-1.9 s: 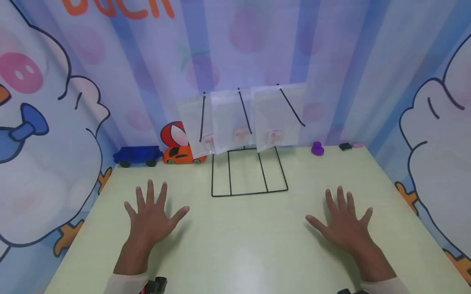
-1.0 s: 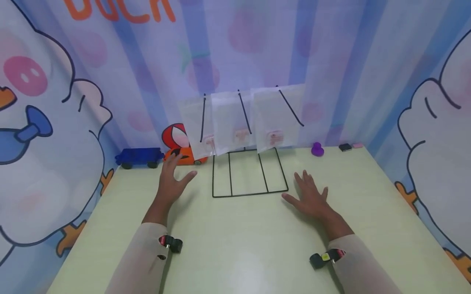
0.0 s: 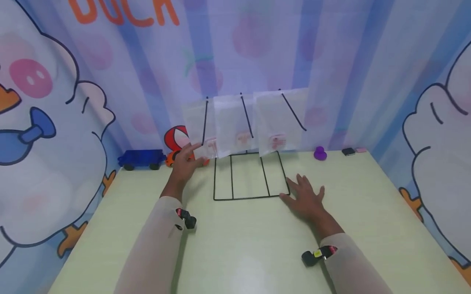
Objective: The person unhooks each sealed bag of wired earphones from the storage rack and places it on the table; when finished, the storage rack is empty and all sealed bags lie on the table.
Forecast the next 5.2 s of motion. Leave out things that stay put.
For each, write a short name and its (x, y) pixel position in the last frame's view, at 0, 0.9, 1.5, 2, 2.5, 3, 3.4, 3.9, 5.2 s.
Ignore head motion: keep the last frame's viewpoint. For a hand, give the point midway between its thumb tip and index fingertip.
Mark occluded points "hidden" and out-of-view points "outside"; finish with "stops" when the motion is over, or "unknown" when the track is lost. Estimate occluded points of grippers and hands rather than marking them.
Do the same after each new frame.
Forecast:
white sealed bag of earphones: (200, 129) (201, 129) (200, 131) (203, 134) (203, 139) (204, 146) (204, 153) (203, 159) (200, 178)
left hand: (206, 149) (215, 149) (209, 151) (206, 153) (205, 158) (204, 165) (205, 172) (204, 179) (198, 200)

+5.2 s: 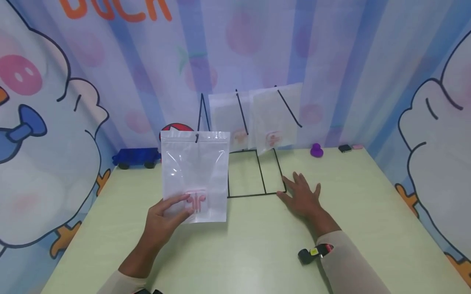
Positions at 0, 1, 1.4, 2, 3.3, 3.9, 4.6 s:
white sealed bag of earphones: (195, 176) (193, 184) (196, 187) (195, 187) (181, 190) (183, 194) (182, 196)
left hand: (193, 198) (190, 207) (190, 210) (187, 204) (178, 200) (180, 202) (181, 203)

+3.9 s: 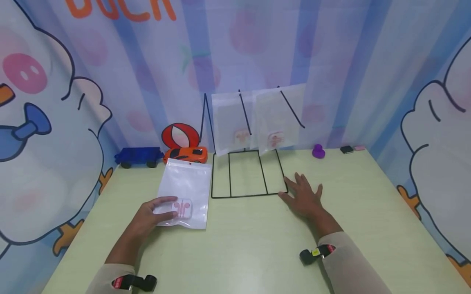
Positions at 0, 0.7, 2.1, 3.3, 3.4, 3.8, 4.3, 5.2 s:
white sealed bag of earphones: (185, 193) (185, 196) (173, 192) stops
left hand: (182, 202) (183, 203) (185, 205) (190, 193) (192, 189) (206, 172) (216, 157) (226, 147)

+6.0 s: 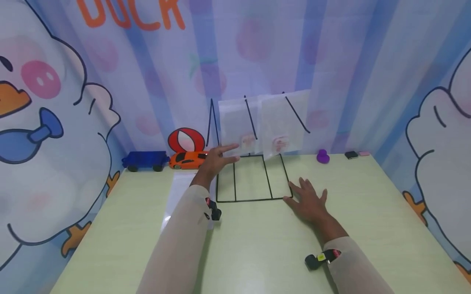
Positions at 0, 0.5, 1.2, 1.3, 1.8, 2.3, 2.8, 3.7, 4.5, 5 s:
white sealed bag of earphones: (239, 127) (240, 127) (239, 129) (239, 130) (238, 134) (241, 139) (241, 142) (242, 153) (247, 165) (249, 174)
left hand: (239, 151) (241, 151) (235, 150) (234, 150) (232, 153) (232, 158) (231, 160) (231, 171) (234, 183) (235, 190)

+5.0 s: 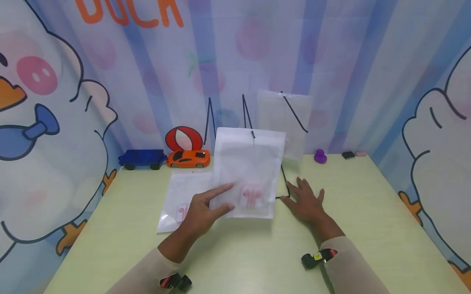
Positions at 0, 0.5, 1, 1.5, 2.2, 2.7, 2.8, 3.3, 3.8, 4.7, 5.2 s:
white sealed bag of earphones: (247, 173) (248, 178) (249, 178) (247, 185) (229, 185) (224, 186) (223, 185) (219, 185) (207, 182) (183, 189) (161, 188)
left hand: (233, 189) (233, 196) (233, 198) (231, 203) (218, 197) (213, 195) (213, 195) (209, 194) (198, 189) (173, 192) (153, 192)

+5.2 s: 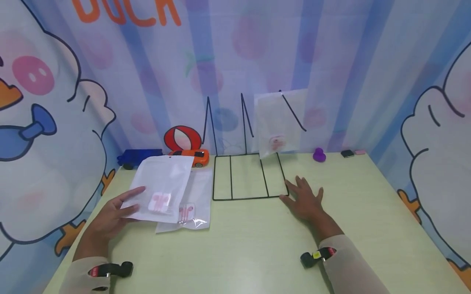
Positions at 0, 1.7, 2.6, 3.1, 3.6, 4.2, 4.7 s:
white sealed bag of earphones: (160, 188) (136, 200) stops
left hand: (152, 191) (132, 200) (133, 205) (136, 204) (150, 195) (185, 184) (212, 180)

